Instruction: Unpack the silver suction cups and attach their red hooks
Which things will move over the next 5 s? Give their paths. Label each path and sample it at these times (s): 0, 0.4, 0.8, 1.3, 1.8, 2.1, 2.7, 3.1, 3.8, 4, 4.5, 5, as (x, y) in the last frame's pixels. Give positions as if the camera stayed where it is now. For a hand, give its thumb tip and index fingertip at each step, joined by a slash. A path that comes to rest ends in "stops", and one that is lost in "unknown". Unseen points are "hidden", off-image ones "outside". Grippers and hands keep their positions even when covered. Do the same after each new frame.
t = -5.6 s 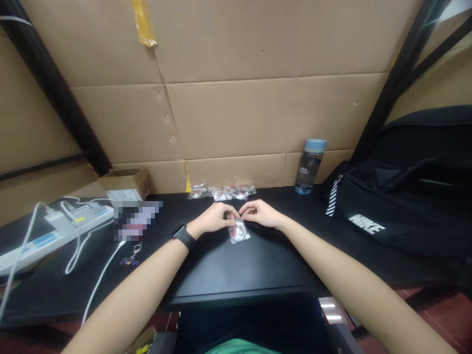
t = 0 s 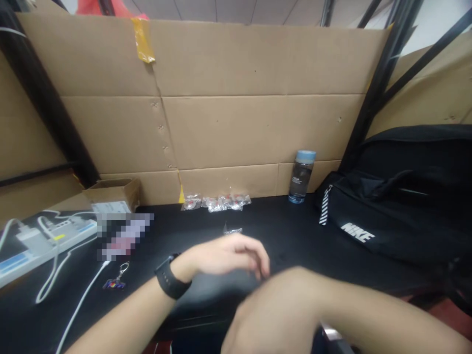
clear plastic bag: (233, 233) (233, 242) (232, 242) (238, 219) (246, 202) (230, 208) (225, 219) (188, 192) (147, 210) stops
clear plastic bag: (192, 203) (192, 203) (192, 203) (192, 203) (192, 203) (192, 203) (192, 203) (192, 203) (192, 203) (192, 203) (192, 203) (186, 211)
silver cup with red hook: hidden (233, 243) (235, 240) (235, 225) (229, 231) stops
silver cup with red hook: (192, 204) (192, 204) (192, 204) (192, 204) (192, 204) (192, 204) (192, 204) (192, 204) (192, 204) (192, 204) (192, 204) (185, 212)
left hand: (260, 263)/(271, 267) (222, 238)/(227, 232) (218, 252)/(227, 233) (226, 238)/(230, 217) (228, 239)/(232, 221) (226, 211)/(222, 201) (221, 213)/(222, 221) (188, 199)/(189, 193) (181, 204)/(176, 197) (197, 214)/(197, 203) (195, 210)/(195, 201) (190, 221)/(190, 216)
right hand: outside (246, 240)/(257, 240) (239, 240)/(244, 238) (244, 205)/(244, 208) (257, 191)/(257, 194) (244, 201)/(246, 204) (238, 216)/(239, 215) (240, 215)/(238, 212) (238, 214)/(238, 215) (239, 217)/(238, 217) (239, 221)/(238, 222) (237, 236)/(229, 220)

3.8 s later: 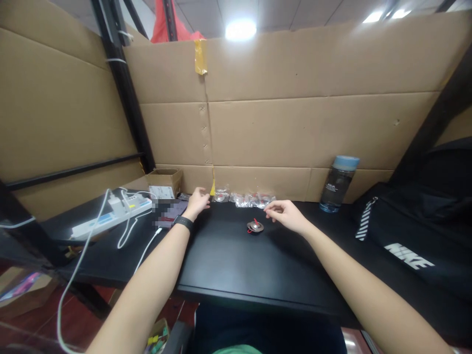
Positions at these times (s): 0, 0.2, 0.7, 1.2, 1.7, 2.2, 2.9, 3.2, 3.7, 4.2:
clear plastic bag: (222, 196) (222, 196) (222, 196) (217, 202) (231, 207) (235, 208) (228, 209) stops
silver cup with red hook: (255, 227) (255, 227) (255, 227) (255, 227) (258, 229) (267, 227) (266, 229) stops
silver cup with red hook: hidden hidden hidden hidden hidden hidden (262, 212) (261, 214) (266, 215) (274, 219)
silver cup with red hook: (222, 197) (222, 197) (222, 197) (216, 203) (231, 208) stops
left hand: (213, 196)/(209, 190) (225, 207)/(225, 198) (224, 203)/(224, 195) (219, 213)/(219, 208) (237, 213)/(232, 207) (241, 215)/(239, 205) (259, 219)/(260, 220) (259, 217)/(259, 219) (259, 224)/(263, 224) (262, 227)/(263, 229)
right hand: (265, 212)/(264, 213) (266, 215)/(264, 215) (265, 219)/(264, 219) (262, 232)/(255, 216) (257, 239)/(251, 228) (265, 238)/(260, 224) (255, 218)/(258, 209) (256, 226)/(256, 211) (260, 227)/(260, 208) (272, 237)/(264, 217)

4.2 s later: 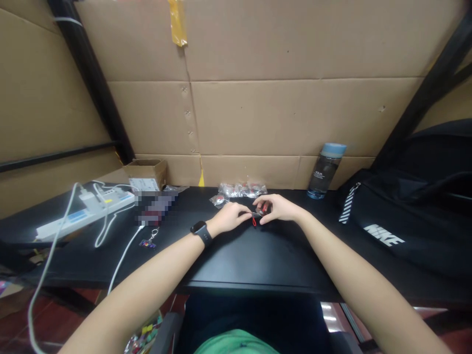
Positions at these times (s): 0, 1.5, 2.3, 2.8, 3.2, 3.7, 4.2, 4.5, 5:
clear plastic bag: (218, 201) (232, 194) (239, 194) (241, 193) (243, 195) (242, 196) (184, 176) (182, 185) (177, 185)
silver cup with red hook: (257, 219) (246, 220) stops
silver cup with red hook: (264, 207) (255, 211) (259, 218) stops
silver cup with red hook: (218, 201) (230, 193) (239, 191) (241, 192) (244, 194) (248, 197) (255, 190) (253, 193) (251, 194)
left hand: (252, 215)/(253, 218) (229, 202)/(232, 187) (237, 195)/(235, 188) (235, 191)/(238, 186) (239, 193)/(237, 189) (240, 195)/(241, 194) (171, 180)/(172, 172) (170, 185)/(169, 177) (193, 197)/(195, 196)
right hand: (262, 225)/(254, 206) (249, 212)/(242, 203) (254, 200)/(246, 197) (248, 197)/(245, 195) (249, 199)/(246, 197) (249, 199)/(249, 200) (260, 191)/(261, 191) (256, 193)/(258, 192) (255, 194)/(257, 194)

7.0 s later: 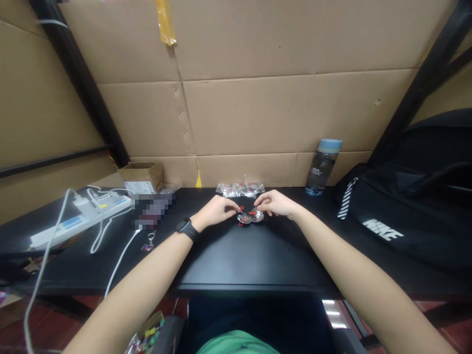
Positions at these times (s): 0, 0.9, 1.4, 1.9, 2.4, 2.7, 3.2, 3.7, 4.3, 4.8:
left hand: (237, 212)/(242, 211) (221, 202)/(221, 195) (226, 204)/(227, 196) (226, 205)/(228, 198) (227, 206)/(228, 198) (225, 206)/(225, 198) (232, 191)/(234, 183) (233, 191)/(233, 188) (234, 195)/(239, 193) (239, 199)/(239, 195)
right hand: (257, 210)/(255, 207) (264, 205)/(262, 207) (257, 204)/(256, 200) (253, 200)/(254, 194) (254, 198)/(254, 188) (257, 197)/(256, 184) (247, 198)/(242, 192) (247, 200)/(241, 195) (251, 199)/(245, 197) (251, 200)/(245, 201)

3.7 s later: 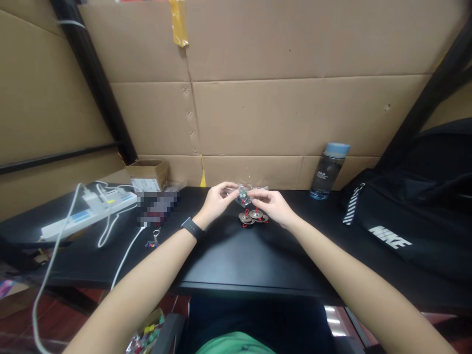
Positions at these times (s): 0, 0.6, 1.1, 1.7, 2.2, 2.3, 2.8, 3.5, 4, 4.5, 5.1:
clear plastic bag: (243, 196) (246, 197) (246, 200) (246, 201) (246, 204) (246, 204) (245, 203) (241, 197) (238, 197) (240, 197) (257, 204)
silver cup with red hook: (243, 197) (246, 198) (248, 200) (247, 199) (247, 200) (247, 201) (247, 200) (242, 200) (242, 204) (240, 203) (266, 245)
left hand: (239, 192)/(238, 189) (239, 196)/(243, 194) (244, 200)/(244, 196) (245, 200)/(245, 202) (245, 203)/(245, 205) (244, 203)/(245, 205) (244, 202)/(244, 203) (235, 193)/(234, 194) (228, 185)/(225, 188) (226, 190)/(223, 204) (241, 204)/(236, 214)
right hand: (252, 201)/(246, 196) (255, 200)/(250, 198) (255, 202)/(249, 203) (248, 200)/(246, 205) (248, 205)/(250, 206) (249, 206)/(251, 203) (250, 204)/(247, 205) (254, 203)/(250, 205) (249, 203)/(251, 205) (260, 193)/(257, 194) (263, 191)/(259, 191)

